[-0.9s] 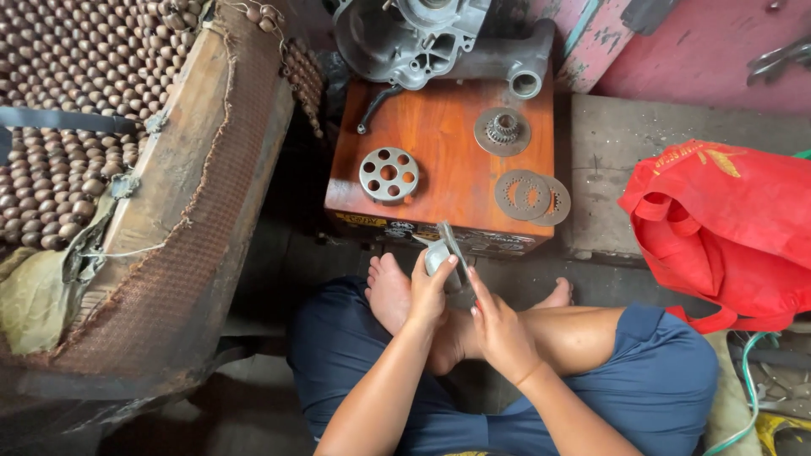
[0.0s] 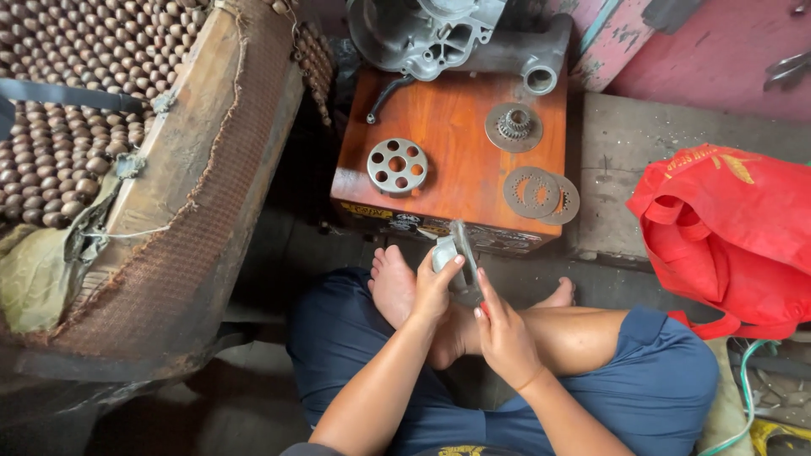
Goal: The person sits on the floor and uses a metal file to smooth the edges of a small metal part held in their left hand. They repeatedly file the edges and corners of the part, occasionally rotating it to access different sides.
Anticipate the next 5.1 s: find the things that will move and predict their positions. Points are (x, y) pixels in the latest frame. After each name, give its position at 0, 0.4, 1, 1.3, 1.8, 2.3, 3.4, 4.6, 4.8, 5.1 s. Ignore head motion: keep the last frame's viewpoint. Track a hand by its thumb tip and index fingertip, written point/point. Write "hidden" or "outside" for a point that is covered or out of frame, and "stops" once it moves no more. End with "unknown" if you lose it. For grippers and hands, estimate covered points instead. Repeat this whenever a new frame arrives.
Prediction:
wire brush with red handle: (468, 263) (467, 257) (475, 265) (475, 251) (473, 260) (466, 261) (469, 261) (496, 265) (488, 262) (474, 252)
small round gray metal housing: (447, 261) (449, 263) (449, 264) (452, 268) (454, 267) (449, 265) (453, 269) (457, 266) (456, 266) (464, 271)
left hand: (471, 259)/(461, 249) (474, 264)/(463, 252) (458, 267)/(455, 247) (461, 271)/(463, 249) (465, 273)/(463, 251) (464, 269)/(456, 250) (453, 261)/(457, 254) (439, 246)/(455, 238) (439, 246)/(456, 240) (463, 255)/(469, 247)
right hand: (482, 310)/(479, 269) (477, 304)/(475, 263) (482, 315)/(486, 271) (483, 301)/(487, 256) (486, 310)/(484, 267) (481, 314)/(480, 272) (487, 314)/(483, 271) (504, 309)/(509, 274) (497, 305)/(500, 272) (488, 294)/(485, 261)

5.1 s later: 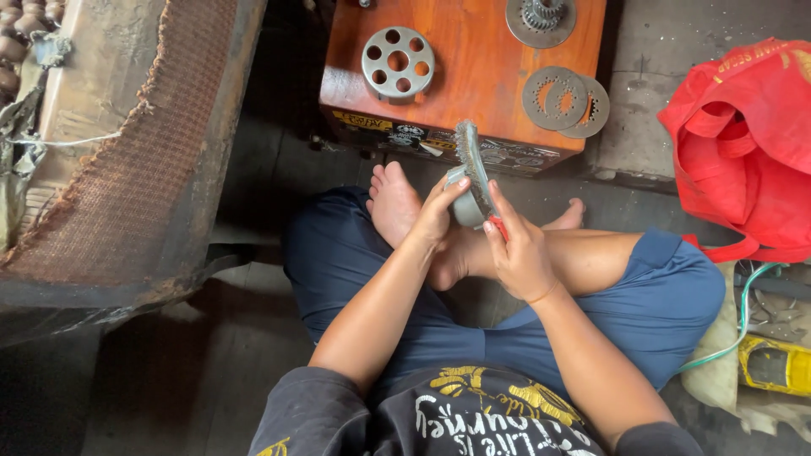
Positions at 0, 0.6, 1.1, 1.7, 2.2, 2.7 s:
wire brush with red handle: (479, 177) (518, 188) (513, 167) (518, 172) (517, 176) (520, 180)
small round gray metal housing: (464, 199) (460, 191) (479, 214) (477, 203) stops
left hand: (465, 181)/(471, 173) (459, 184)/(459, 163) (489, 212)/(488, 199) (479, 212)/(474, 188) (467, 212)/(479, 178) (467, 212)/(477, 178)
right hand: (491, 224)/(491, 188) (511, 232)/(532, 194) (493, 218)/(509, 201) (489, 220)/(505, 200) (488, 225)/(506, 208) (490, 230)/(511, 215)

